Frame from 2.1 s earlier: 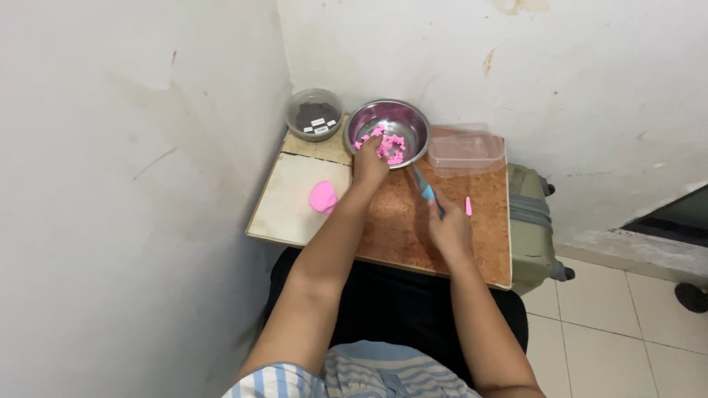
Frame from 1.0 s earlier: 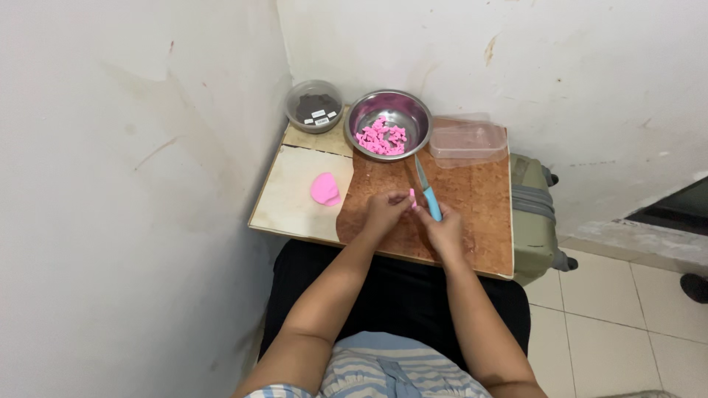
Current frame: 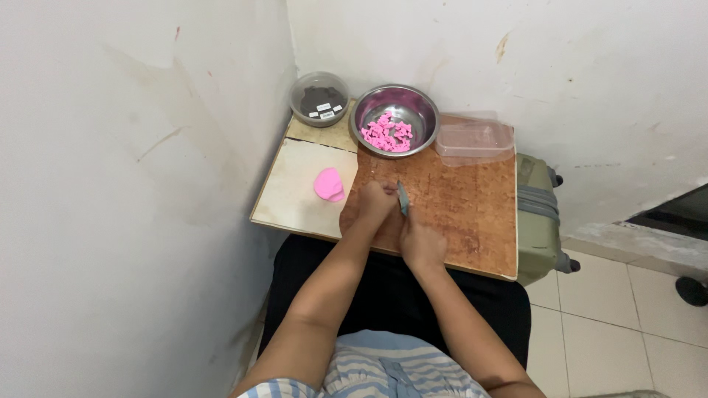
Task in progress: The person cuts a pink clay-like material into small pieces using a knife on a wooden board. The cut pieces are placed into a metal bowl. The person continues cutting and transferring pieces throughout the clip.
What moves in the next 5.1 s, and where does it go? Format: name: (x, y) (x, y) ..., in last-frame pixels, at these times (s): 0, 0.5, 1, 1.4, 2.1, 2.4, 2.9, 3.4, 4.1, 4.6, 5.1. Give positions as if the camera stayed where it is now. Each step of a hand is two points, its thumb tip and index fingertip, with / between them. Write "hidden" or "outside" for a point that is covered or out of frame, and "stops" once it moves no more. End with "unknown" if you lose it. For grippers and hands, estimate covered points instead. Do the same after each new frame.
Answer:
knife with blue handle: (404, 205) (424, 199) (412, 200) (409, 191) (407, 191) (418, 201) (407, 192) (423, 212) (411, 205) (417, 210) (415, 203)
thin pink clay strip: (400, 190) (400, 192) (401, 192) (401, 192) (402, 188) (402, 189) (399, 185) (403, 189) (398, 184) (399, 186) (397, 176)
right hand: (408, 220)/(410, 208) (432, 205)/(429, 198) (421, 222)/(417, 200) (417, 208)/(414, 193) (418, 207)/(412, 192) (430, 218)/(423, 202) (419, 209)/(412, 192) (432, 228)/(428, 209) (417, 221)/(413, 204) (423, 223)/(421, 210) (419, 212)/(421, 202)

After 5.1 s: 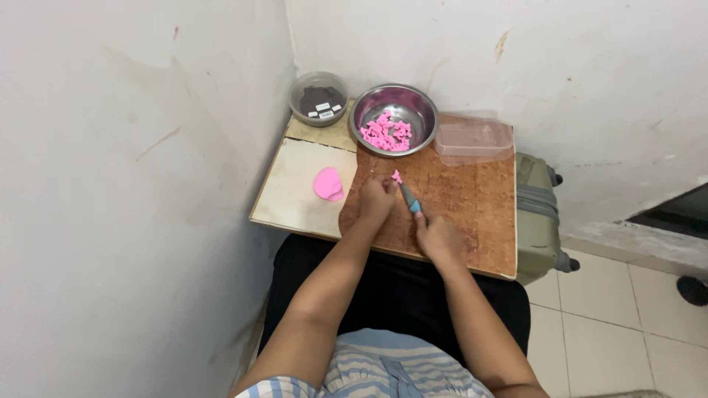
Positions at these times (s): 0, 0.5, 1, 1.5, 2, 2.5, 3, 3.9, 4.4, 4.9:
knife with blue handle: (414, 203) (429, 192) (430, 202) (429, 205) (428, 202) (420, 209) (409, 208) stops
large pink clay lump: (329, 185) (329, 185) (329, 185) (329, 185) (353, 181) (394, 192) stops
thin pink clay strip: (396, 177) (386, 163) (388, 166) hidden hidden hidden hidden hidden hidden hidden
left hand: (395, 182)/(390, 180) (388, 166)/(383, 162) (396, 169)/(387, 165) (370, 140)/(368, 124) (370, 189)/(345, 159) (400, 203)/(389, 174) (397, 193)/(387, 177) stops
right hand: (418, 213)/(420, 202) (433, 204)/(435, 187) (435, 213)/(438, 200) (435, 216)/(437, 201) (433, 214)/(436, 199) (422, 222)/(427, 206) (410, 225)/(414, 209) (405, 215)/(406, 203) stops

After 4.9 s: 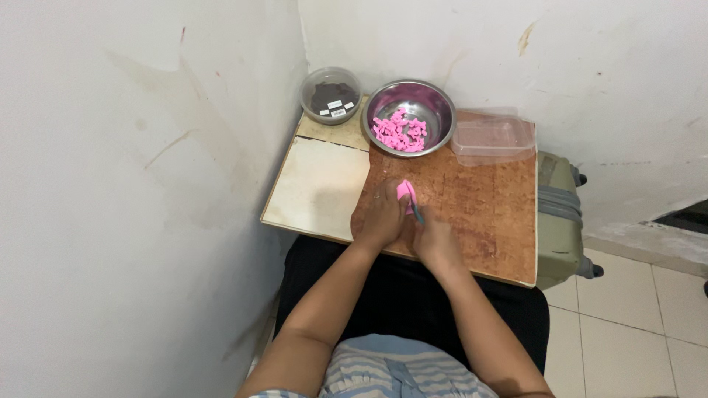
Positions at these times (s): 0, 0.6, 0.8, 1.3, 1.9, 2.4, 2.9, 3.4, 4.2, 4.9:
knife with blue handle: (416, 209) (421, 227) (430, 230) (411, 212) (435, 213) (452, 213) (450, 211) (451, 212) (434, 220) (427, 208)
large pink clay lump: (406, 195) (404, 197) (402, 202) (403, 201) (358, 184) (346, 183) stops
left hand: (407, 197)/(398, 180) (403, 196)/(396, 179) (397, 202)/(396, 187) (400, 204)/(397, 188) (359, 181)/(352, 165) (428, 213)/(426, 185) (419, 199)/(421, 174) (406, 189)/(411, 179) (417, 221)/(419, 206) (417, 220)/(419, 206)
right hand: (418, 222)/(417, 210) (424, 243)/(425, 227) (433, 242)/(434, 230) (411, 219)/(411, 205) (436, 227)/(441, 213) (452, 225)/(458, 213) (451, 221)/(455, 211) (451, 222)/(455, 212) (438, 233)/(440, 217) (429, 220)/(430, 208)

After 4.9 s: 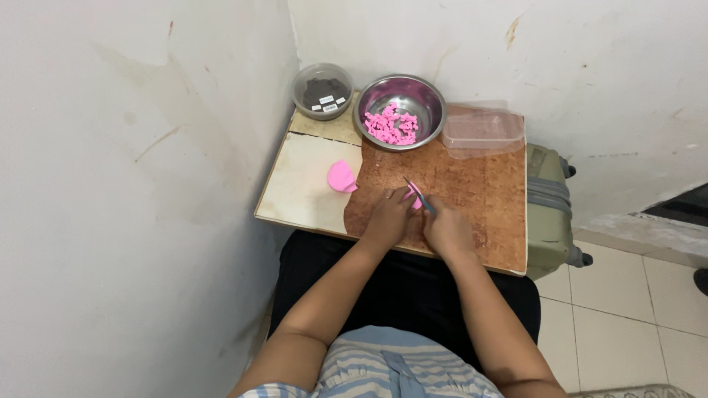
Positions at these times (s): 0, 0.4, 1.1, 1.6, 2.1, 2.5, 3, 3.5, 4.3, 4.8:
knife with blue handle: (424, 200) (439, 222) (424, 209) (417, 200) (431, 204) (419, 210) (415, 206) (423, 203) (411, 208) (412, 196)
flat pink clay wedge: (414, 197) (414, 199) (408, 195) (404, 193) (400, 193) (398, 195) (398, 195) (395, 195) (393, 197) (384, 193)
left hand: (414, 212)/(416, 198) (414, 210)/(416, 196) (407, 204)/(405, 188) (405, 203)/(404, 188) (402, 203)/(398, 187) (402, 205)/(398, 190) (400, 203)/(398, 189) (398, 203)/(395, 188) (396, 201)/(394, 190) (387, 199)/(383, 187)
right hand: (426, 211)/(426, 200) (445, 236)/(444, 221) (427, 222)/(427, 206) (418, 210)/(417, 195) (434, 214)/(436, 200) (422, 222)/(422, 208) (417, 216)/(415, 201) (427, 214)/(428, 199) (413, 217)/(412, 202) (413, 206)/(412, 189)

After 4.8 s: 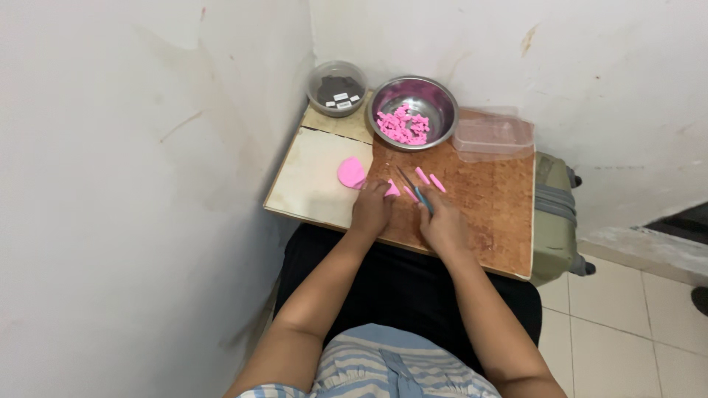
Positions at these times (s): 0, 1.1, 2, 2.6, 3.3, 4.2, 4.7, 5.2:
knife with blue handle: (419, 193) (422, 197) (407, 196) (407, 203) (413, 210) (412, 210) (392, 194) (439, 207)
right hand: (420, 203)/(420, 186) (425, 211)/(426, 196) (409, 207)/(405, 191) (410, 211)/(408, 195) (416, 222)/(417, 206) (415, 222)/(416, 207) (397, 204)/(393, 189) (441, 218)/(445, 207)

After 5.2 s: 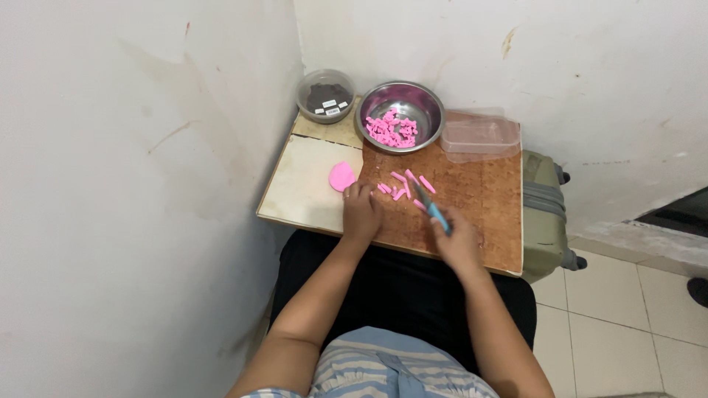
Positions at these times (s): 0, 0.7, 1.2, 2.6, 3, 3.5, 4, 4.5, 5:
knife with blue handle: (431, 208) (479, 199) (480, 203) (476, 198) (475, 193) (473, 196) (479, 208) (473, 202) (485, 201)
thin pink clay strip: (420, 206) (458, 182) (473, 180) (474, 178) (474, 178) (474, 179) (471, 178) (473, 176) (471, 182)
left hand: (374, 198)/(376, 188) (457, 187)/(453, 183) (466, 197)/(471, 184) (464, 191)/(469, 185) (465, 191)/(467, 186) (464, 192)/(467, 188) (463, 193)/(464, 189) (463, 191)/(462, 189) (467, 185)/(470, 178)
right hand: (433, 219)/(437, 208) (477, 209)/(483, 200) (476, 217)/(484, 194) (474, 217)/(480, 197) (476, 209)/(479, 190) (473, 213)/(477, 193) (477, 221)/(483, 200) (471, 214)/(476, 195) (484, 208)/(491, 198)

